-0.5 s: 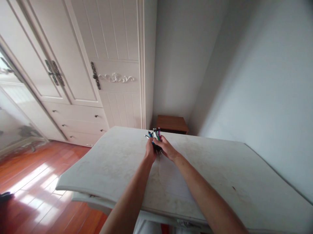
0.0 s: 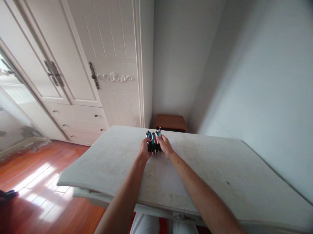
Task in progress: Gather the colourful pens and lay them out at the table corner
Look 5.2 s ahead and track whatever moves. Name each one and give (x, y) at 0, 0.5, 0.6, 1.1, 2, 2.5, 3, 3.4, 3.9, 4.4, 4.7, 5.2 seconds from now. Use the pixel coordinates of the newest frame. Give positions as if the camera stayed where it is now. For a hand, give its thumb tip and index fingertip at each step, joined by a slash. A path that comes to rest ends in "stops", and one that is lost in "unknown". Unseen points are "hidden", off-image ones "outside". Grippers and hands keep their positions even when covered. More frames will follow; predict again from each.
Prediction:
right hand: (156, 135)/(156, 138) (160, 135)/(160, 141) (160, 136)/(160, 140) (157, 137)/(159, 138) (158, 138)/(159, 138) (160, 136)/(161, 136) (160, 137)/(162, 136) (160, 134)/(159, 137) (160, 136)/(161, 139) (158, 137)/(158, 133) (159, 134)/(160, 132) (160, 134)/(161, 133)

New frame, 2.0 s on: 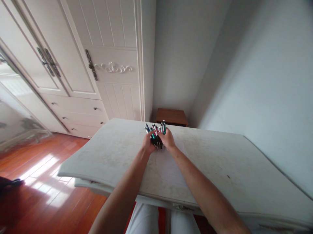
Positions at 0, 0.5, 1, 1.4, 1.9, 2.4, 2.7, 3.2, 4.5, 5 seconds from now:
left hand: (156, 131)/(158, 132) (157, 132)/(158, 131) (161, 133)/(159, 132) (161, 130)/(162, 132) (161, 133)/(161, 133) (158, 130)/(158, 132) (158, 131)/(158, 132) (160, 132)/(158, 134) (159, 136)/(159, 133) (162, 133)/(160, 134)
right hand: (159, 132)/(160, 131) (161, 130)/(162, 129) (161, 130)/(163, 130) (161, 128)/(160, 131) (161, 130)/(162, 133) (159, 130)/(159, 127) (160, 128)/(161, 125) (161, 127)/(162, 127) (166, 129)/(165, 127) (166, 128)/(166, 125)

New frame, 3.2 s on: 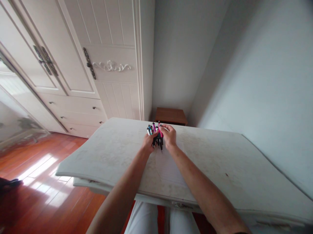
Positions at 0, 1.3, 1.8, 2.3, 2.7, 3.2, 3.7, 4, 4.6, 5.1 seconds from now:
bunch of colourful pens: (156, 135) (156, 137) (156, 137) (156, 137) (149, 133) (146, 133) (142, 133) (111, 136) (109, 136) (105, 138)
left hand: (159, 131)/(157, 133) (158, 135)/(158, 132) (161, 132)/(159, 133) (161, 132)/(159, 132) (154, 129)/(153, 128) (149, 128)/(147, 127) (148, 130)/(144, 130) (119, 140)/(113, 135) (110, 141)/(110, 136) (109, 140)/(104, 137)
right hand: (160, 126)/(161, 126) (165, 128)/(164, 126) (165, 127)/(165, 124) (161, 127)/(161, 123) (155, 129)/(157, 127) (155, 127)/(152, 130) unknown

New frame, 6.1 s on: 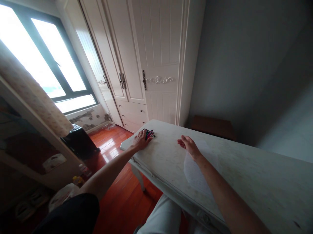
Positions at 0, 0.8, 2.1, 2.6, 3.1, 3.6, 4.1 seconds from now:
left hand: (152, 137)/(147, 130) (153, 138)/(146, 130) (154, 139)/(145, 130) (154, 137)/(145, 130) (149, 135)/(149, 130) (150, 135)/(147, 132) (138, 135)/(139, 132)

